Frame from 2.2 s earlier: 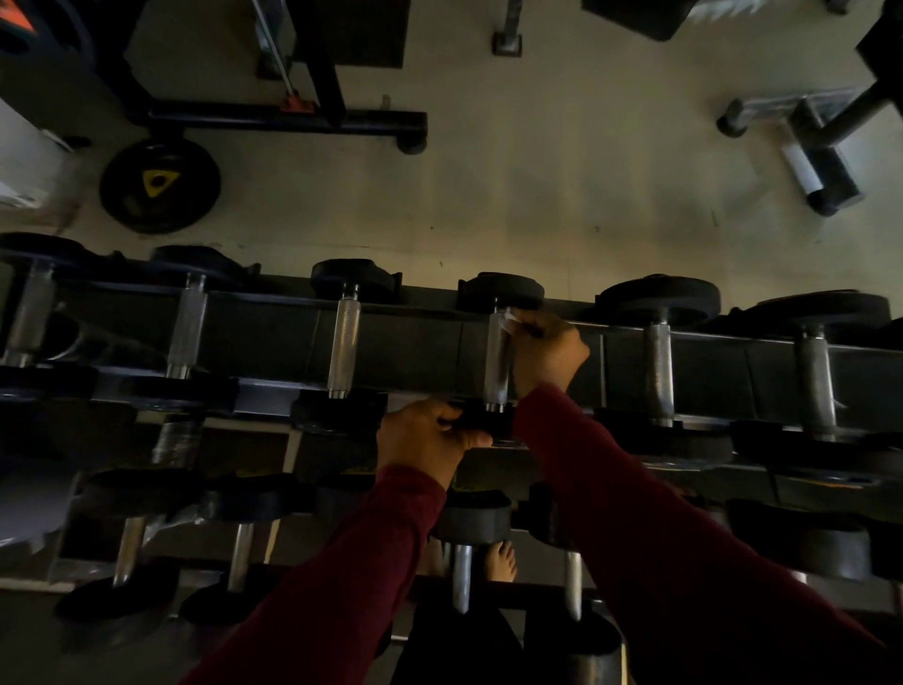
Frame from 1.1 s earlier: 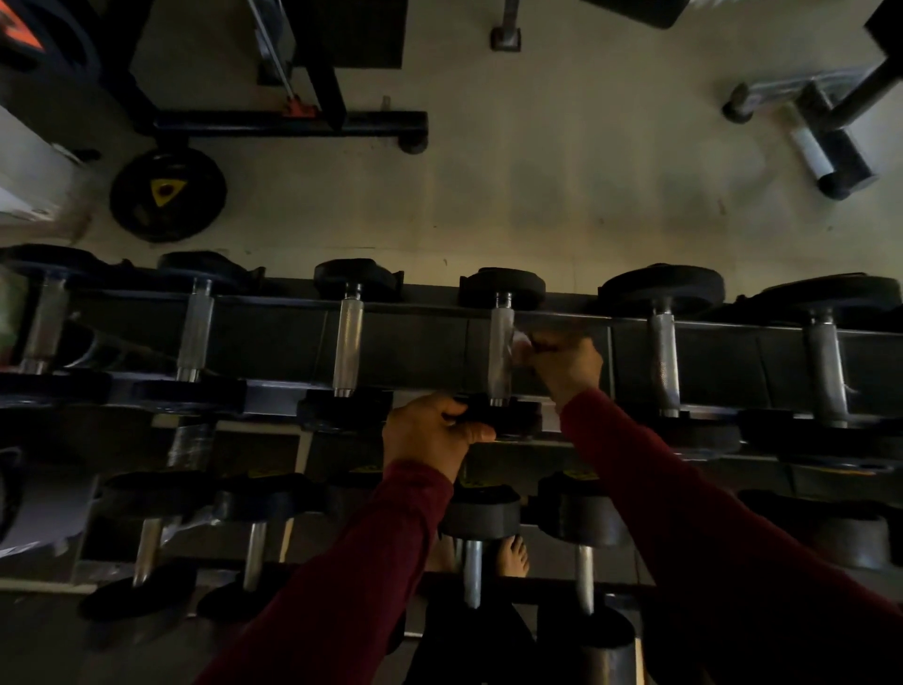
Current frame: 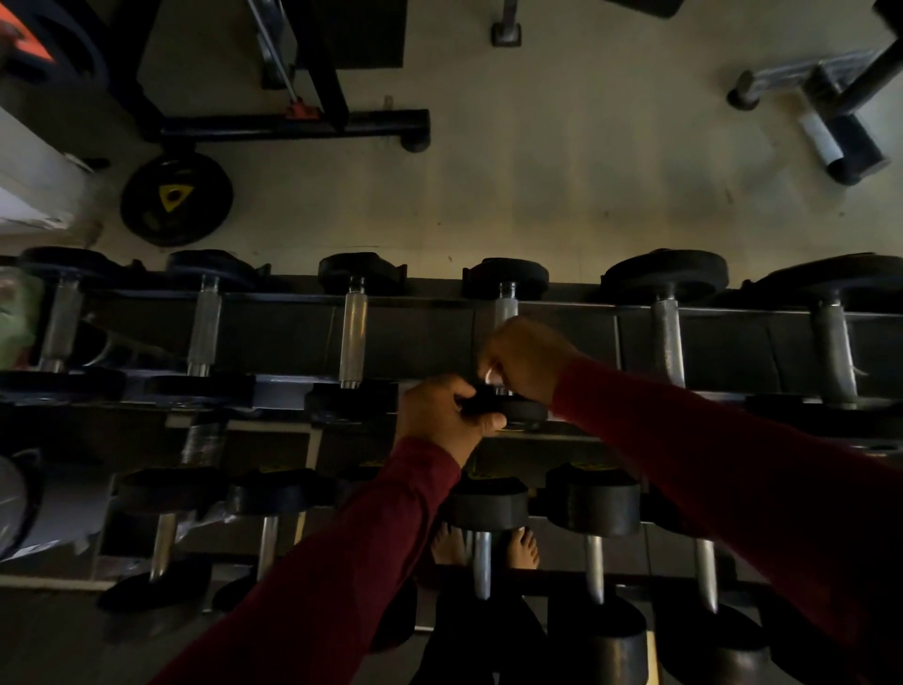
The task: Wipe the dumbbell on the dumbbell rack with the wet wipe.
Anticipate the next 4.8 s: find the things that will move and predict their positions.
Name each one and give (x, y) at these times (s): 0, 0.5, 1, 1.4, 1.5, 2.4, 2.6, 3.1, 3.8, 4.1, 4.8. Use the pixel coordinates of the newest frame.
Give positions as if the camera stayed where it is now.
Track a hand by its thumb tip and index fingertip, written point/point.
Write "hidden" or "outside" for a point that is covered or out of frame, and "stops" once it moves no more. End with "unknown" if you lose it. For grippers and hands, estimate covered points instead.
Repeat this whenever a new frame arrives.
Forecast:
white wet wipe: (492, 376) (569, 338) (525, 315) (529, 312) (518, 311) (492, 364) (506, 320) (718, 359) (676, 378) stops
left hand: (503, 419)/(479, 395) (529, 418)/(536, 391) (504, 445)/(521, 382) (504, 443)/(521, 391) (494, 435)/(508, 389) (490, 436)/(469, 390) (488, 426)/(477, 387) (712, 444)/(681, 402) (702, 439)/(667, 397) (711, 446)/(663, 405) (711, 444)/(661, 404)
right hand: (493, 367)/(484, 363) (580, 328)/(571, 318) (522, 309)/(525, 307) (528, 314)/(533, 298) (519, 315)/(523, 299) (490, 353)/(488, 351) (510, 318)/(501, 307) (716, 373)/(720, 347) (683, 381)/(688, 376) (682, 385)/(690, 379) (676, 378)/(690, 375)

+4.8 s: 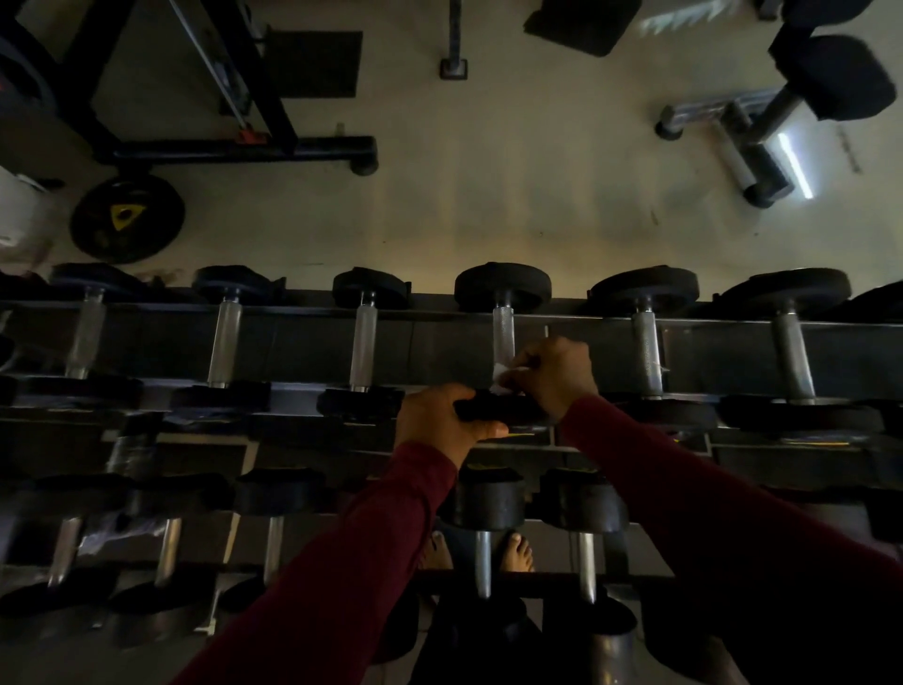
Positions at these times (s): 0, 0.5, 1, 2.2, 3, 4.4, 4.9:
white wet wipe: (501, 376) (513, 307) (520, 310) (508, 313) (503, 347) (568, 334) (523, 334)
left hand: (509, 430)/(479, 397) (505, 431)/(475, 396) (507, 435)/(476, 398) (504, 434)/(475, 399) (505, 432)/(475, 396) (522, 443)/(533, 405) (537, 447)/(540, 408)
right hand: (502, 375)/(512, 372) (513, 301)/(524, 306) (519, 307)/(524, 313) (518, 311)/(520, 317) (506, 342)/(504, 337) (568, 339)/(570, 332) (532, 331)/(532, 328)

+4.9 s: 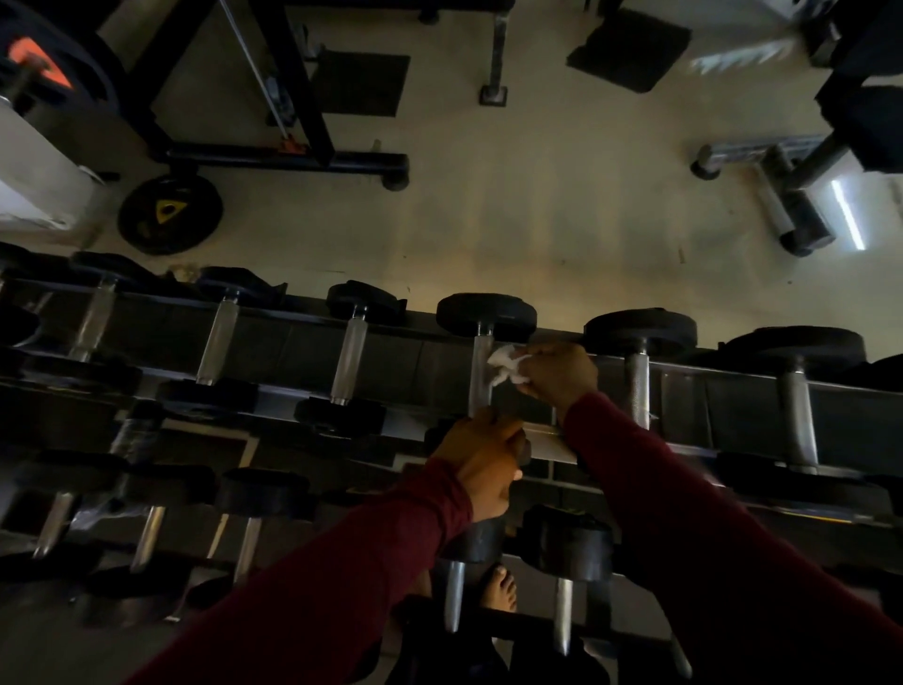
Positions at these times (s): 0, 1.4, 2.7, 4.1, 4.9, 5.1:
white wet wipe: (506, 363) (484, 359) (656, 426) (642, 426) (623, 427) (632, 426)
left hand: (506, 482)/(515, 442) (499, 475)/(449, 414) (655, 483)/(627, 453) (640, 475)/(622, 453) stops
right hand: (516, 362)/(517, 359) (487, 374)/(480, 376) (664, 431)/(665, 420) (652, 423)/(663, 427) (625, 425)/(643, 416) (633, 429)/(652, 423)

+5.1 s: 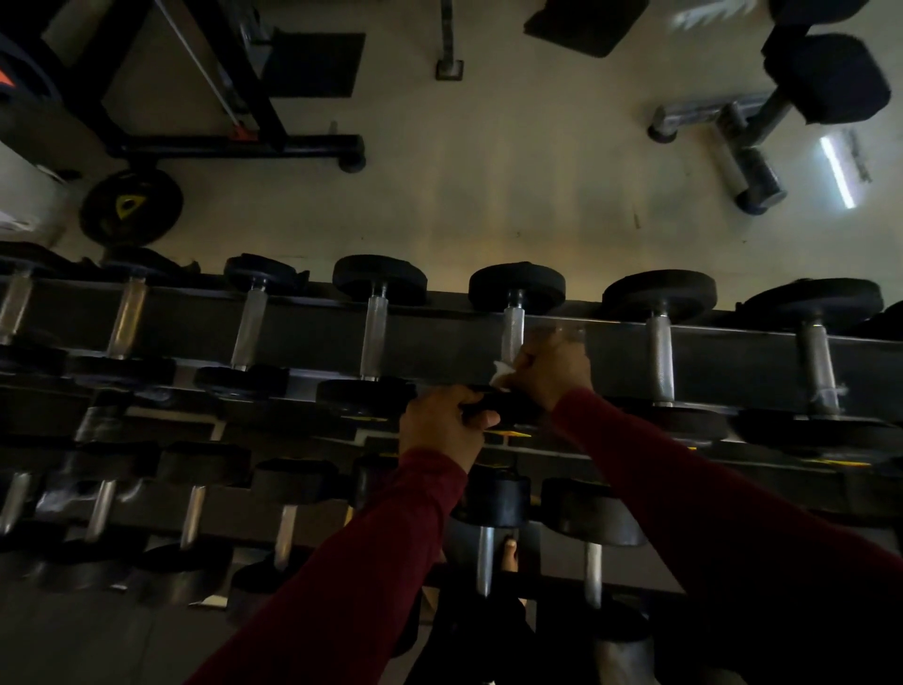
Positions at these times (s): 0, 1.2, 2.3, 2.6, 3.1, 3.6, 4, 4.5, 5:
white wet wipe: (502, 373) (529, 317) (520, 314) (524, 373) (506, 333) (498, 363) (568, 349) (560, 347) (524, 329)
left hand: (494, 413)/(480, 397) (495, 415)/(485, 397) (497, 413)/(483, 396) (496, 416)/(485, 399) (496, 416)/(483, 399) (495, 416)/(483, 393) (545, 425)/(547, 396) (542, 444)/(552, 393) (512, 428)/(500, 383)
right hand: (505, 376)/(518, 369) (524, 317)/(530, 337) (522, 309)/(525, 314) (527, 371)/(535, 374) (511, 333)/(505, 330) (503, 357)/(495, 353) (576, 354)/(567, 332) (574, 350)/(567, 337) (525, 324)/(524, 320)

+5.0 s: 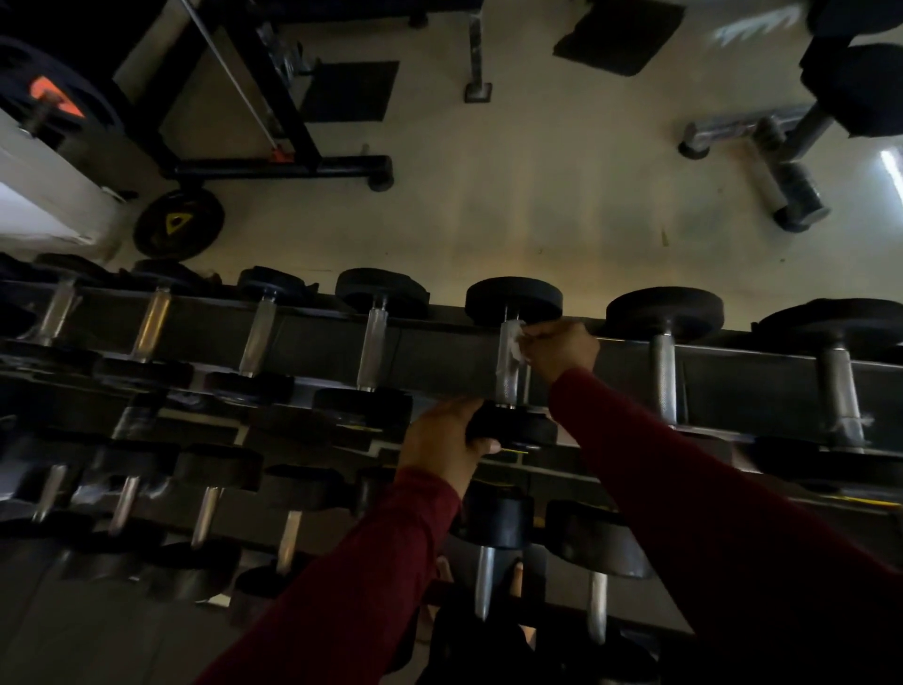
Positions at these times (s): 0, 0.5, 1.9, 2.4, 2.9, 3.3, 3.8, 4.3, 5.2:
white wet wipe: (519, 343) (511, 346) (649, 400) (689, 421) (667, 413) (673, 413) (656, 412) (638, 411) (674, 338)
left hand: (499, 443)/(490, 397) (486, 435)/(480, 397) (602, 448)/(605, 419) (688, 460)/(658, 433) (673, 455)/(654, 428) (668, 447)/(653, 424) (680, 455)/(648, 433) (673, 457)/(649, 435) (667, 453)/(645, 432)
right hand: (520, 338)/(518, 334) (518, 335)/(517, 328) (670, 387)/(666, 381) (675, 412)/(689, 408) (690, 410)/(688, 404) (688, 410)/(688, 411) (648, 377)/(660, 379) (643, 406)/(658, 404) (679, 338)/(682, 340)

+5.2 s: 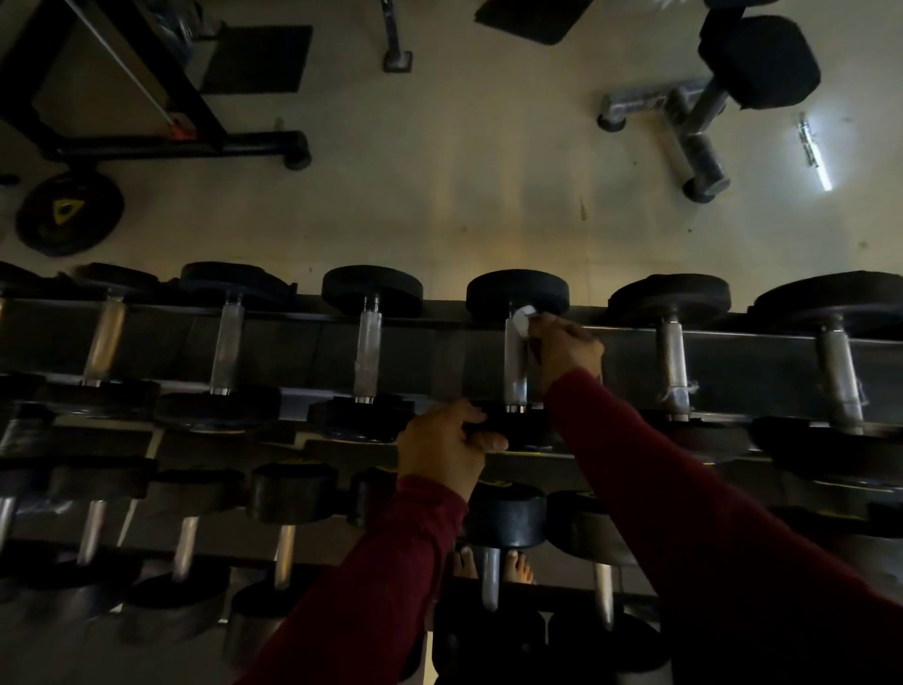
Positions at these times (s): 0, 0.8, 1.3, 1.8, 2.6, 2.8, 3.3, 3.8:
white wet wipe: (523, 321) (503, 337) (491, 347) (524, 333) (520, 345) (517, 395) (514, 388) (553, 362)
left hand: (503, 436)/(485, 417) (504, 439)/(486, 419) (504, 439)/(486, 419) (500, 439)/(487, 419) (505, 440)/(486, 420) (507, 441)/(487, 421) (507, 440)/(486, 422) (551, 470)/(546, 417)
right hand: (527, 321)/(532, 322) (493, 337)/(488, 337) (496, 340)/(490, 326) (526, 319)/(529, 335) (529, 348)/(519, 345) (523, 389)/(510, 385) (508, 367)/(500, 373) (575, 360)/(564, 345)

